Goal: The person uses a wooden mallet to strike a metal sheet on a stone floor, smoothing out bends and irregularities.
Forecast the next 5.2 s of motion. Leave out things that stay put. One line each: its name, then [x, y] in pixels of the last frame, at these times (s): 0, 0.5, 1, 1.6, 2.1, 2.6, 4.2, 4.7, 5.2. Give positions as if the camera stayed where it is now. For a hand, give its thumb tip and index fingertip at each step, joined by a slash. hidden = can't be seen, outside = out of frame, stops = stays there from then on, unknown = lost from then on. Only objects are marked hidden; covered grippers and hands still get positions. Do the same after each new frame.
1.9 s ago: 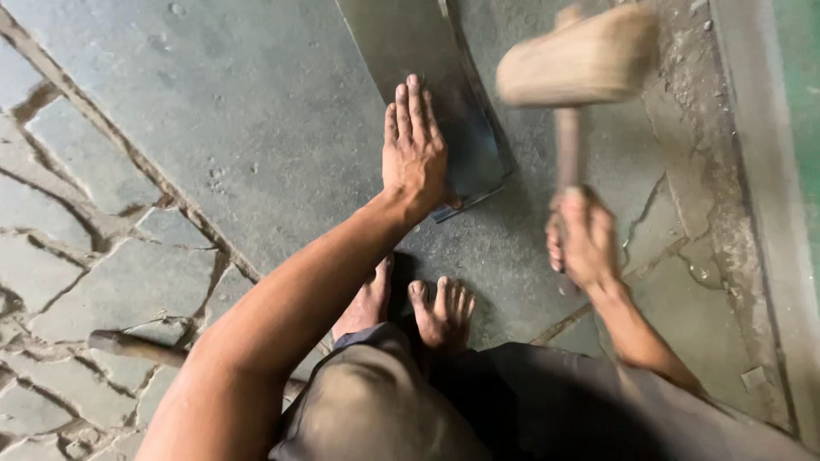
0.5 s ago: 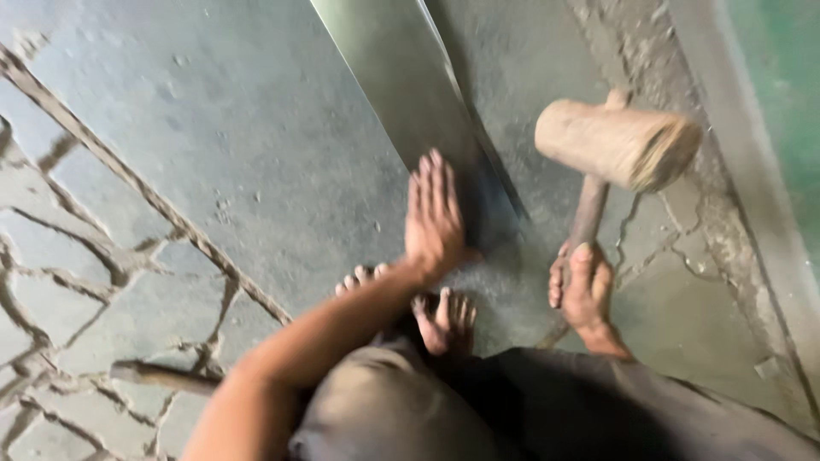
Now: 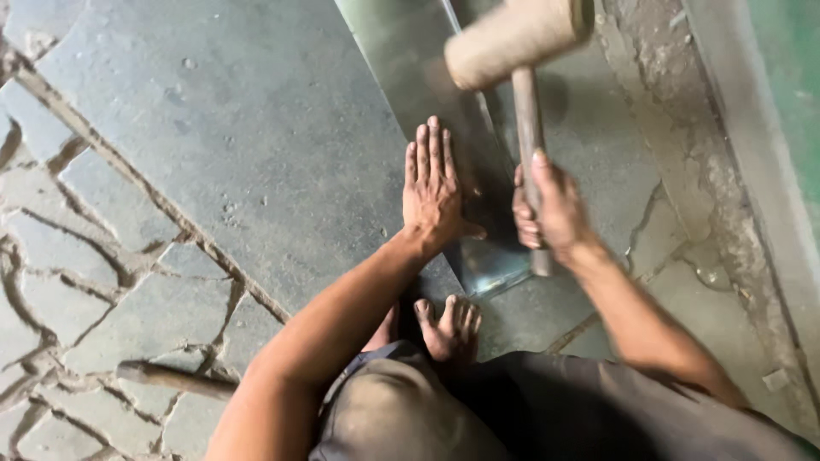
wooden mallet: [523, 79] [637, 84] [602, 170] [556, 215] [638, 225] [613, 179] [651, 91] [577, 158] [593, 181]
long notched metal sheet: [416, 70] [432, 90] [435, 98] [423, 89] [420, 85] [422, 86] [429, 82] hidden hidden
left hand: [480, 230]/[440, 124] [477, 226]/[435, 118] [478, 220]/[436, 114] [478, 226]/[436, 117] [493, 246]/[451, 148] [492, 248]/[450, 153] [422, 121]/[365, 4] unknown
right hand: [547, 137]/[524, 177] [597, 189]/[574, 199] [585, 244]/[564, 246] [557, 273]/[553, 281] [586, 274]/[576, 274] [578, 264]/[563, 269] [578, 209]/[556, 204] [563, 240]/[550, 248] [550, 253]/[538, 266]

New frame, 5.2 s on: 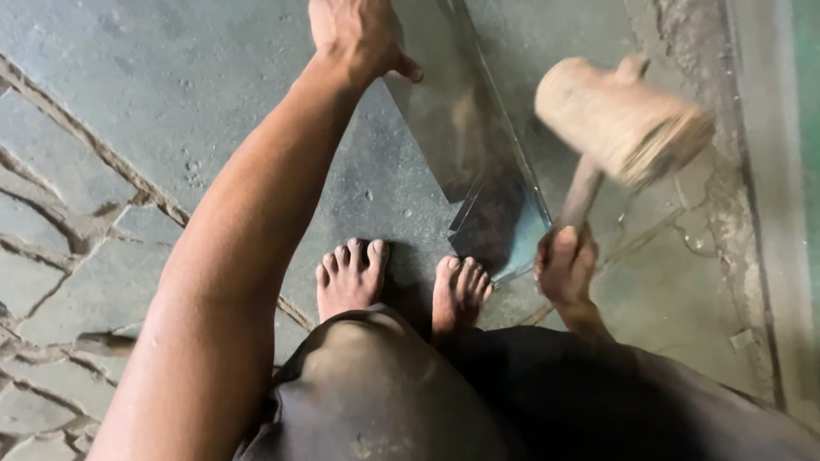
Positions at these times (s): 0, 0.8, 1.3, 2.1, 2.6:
wooden mallet: [602, 154] [752, 75] [745, 60] outside outside
long notched metal sheet: hidden [427, 95] [414, 82] [413, 89] [410, 83]
right hand: [559, 231]/[546, 245] [680, 213]/[636, 201] [660, 191]/[605, 200] [609, 96]/[550, 119] [587, 70]/[532, 107]

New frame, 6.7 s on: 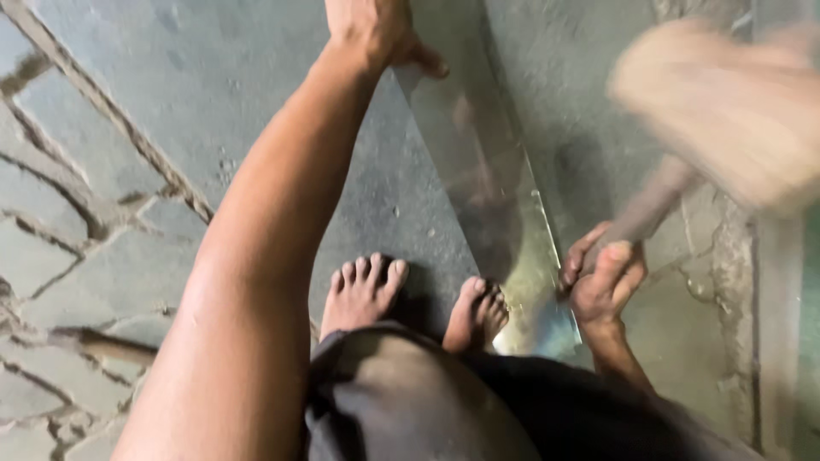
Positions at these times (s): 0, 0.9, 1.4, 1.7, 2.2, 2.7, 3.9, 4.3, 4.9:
wooden mallet: [698, 147] [537, 72] [598, 88] [615, 46] outside outside outside outside outside
long notched metal sheet: hidden [432, 136] [435, 149] [437, 141] [438, 159] [435, 182] [451, 168] [554, 189] [578, 249]
right hand: [598, 248]/[571, 247] [539, 183]/[527, 196] [568, 165]/[546, 174] [564, 130]/[543, 139] [532, 81]/[520, 112] [511, 38]/[506, 59] outside/[516, 21] [609, 93]/[599, 112] outside

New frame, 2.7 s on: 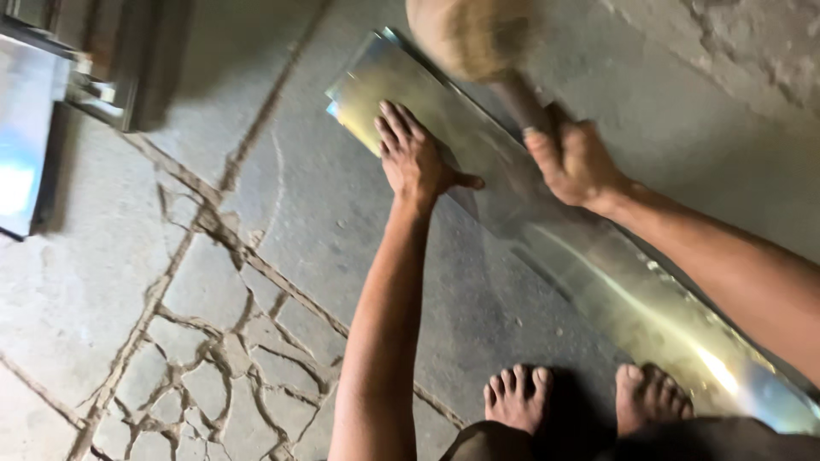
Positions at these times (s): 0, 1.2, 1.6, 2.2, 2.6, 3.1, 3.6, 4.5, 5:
wooden mallet: [489, 58] outside outside [394, 78] [329, 126] [387, 179] [323, 128] [575, 40] [614, 44]
long notched metal sheet: [545, 237] [557, 220] [705, 204] [778, 264] stops
notched metal sheet with bent ends: [23, 134] [23, 134] [23, 134] [23, 134] [23, 134] [23, 134] outside [325, 289] [322, 293]
left hand: [477, 187]/[390, 100] [481, 188]/[391, 105] [622, 179]/[565, 145] [254, 277]/[214, 276] [247, 276]/[231, 278] [160, 210]/[153, 214] [2, 295]/[23, 303] [375, 286]/[361, 264] [415, 219]/[425, 202]
right hand: [526, 125]/[541, 132] [520, 67]/[527, 108] [663, 124]/[669, 140] [481, 84]/[469, 46] [372, 110]/[353, 74] [417, 154]/[404, 124] [361, 112]/[346, 73] [648, 120]/[678, 114] [643, 155]/[624, 167]

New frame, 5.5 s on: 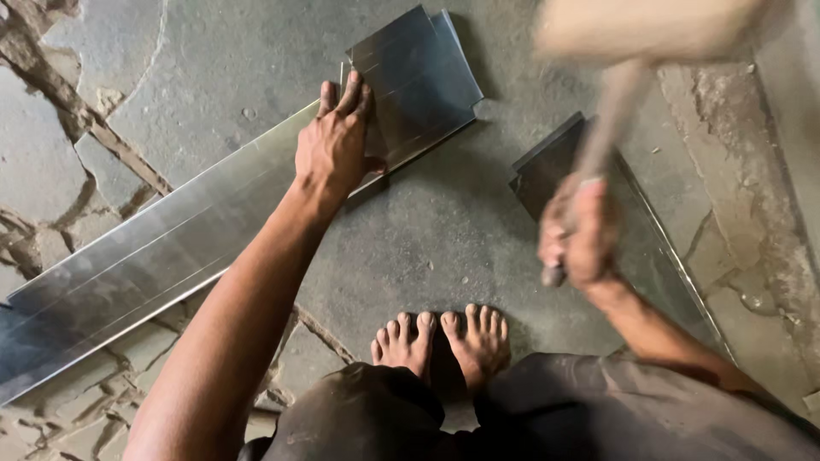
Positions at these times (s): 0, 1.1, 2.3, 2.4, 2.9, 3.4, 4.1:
wooden mallet: [630, 67] [519, 77] [526, 23] [500, 39] [468, 17] [365, 34] [518, 11]
notched metal sheet with bent ends: [211, 224] [183, 238] [190, 234] [187, 244] [185, 240] [170, 240] [201, 207]
left hand: [378, 176]/[366, 88] [367, 179]/[359, 87] [366, 180]/[360, 87] [365, 180]/[357, 89] [348, 152]/[309, 112] [358, 204]/[292, 141] [319, 199]/[305, 179]
right hand: [600, 182]/[564, 198] [538, 187]/[535, 198] [524, 132]/[516, 148] [522, 115]/[516, 130] [490, 124]/[490, 141] [422, 114]/[443, 134] [531, 132]/[522, 149]

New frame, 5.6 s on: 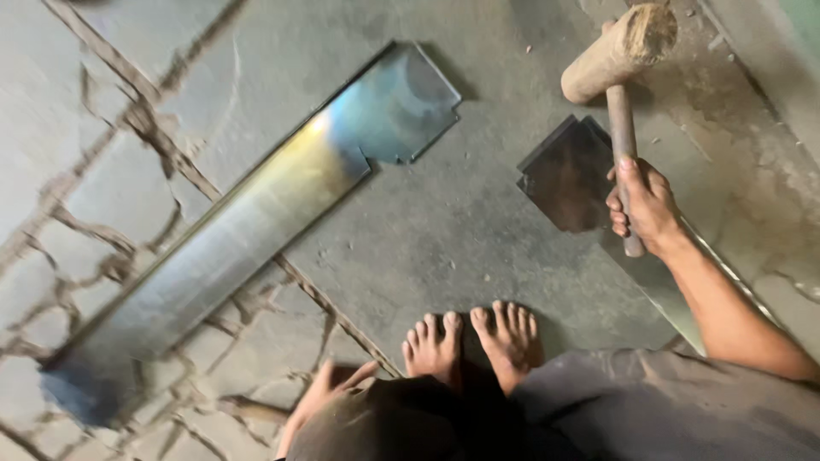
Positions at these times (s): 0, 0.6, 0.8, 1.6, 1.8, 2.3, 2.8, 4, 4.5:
wooden mallet: [619, 87] outside [448, 59] outside [497, 56] [550, 71] [481, 18] [522, 52] [506, 63]
notched metal sheet with bent ends: [250, 230] [269, 194] [270, 196] stops
left hand: [441, 349]/[438, 333] [397, 139]/[334, 82] [398, 138]/[334, 82] [397, 137]/[332, 84] [397, 137]/[334, 83] [398, 136]/[335, 81] [396, 137]/[331, 83] [392, 140]/[330, 86] [397, 143]/[330, 89]
right hand: [631, 160]/[621, 180] [585, 62]/[549, 101] [514, 127]/[511, 154] [559, 81]/[541, 108] [537, 127]/[528, 161] [545, 154]/[544, 169] [512, 108]/[518, 126] [544, 139]/[545, 157] [538, 141]/[542, 160]

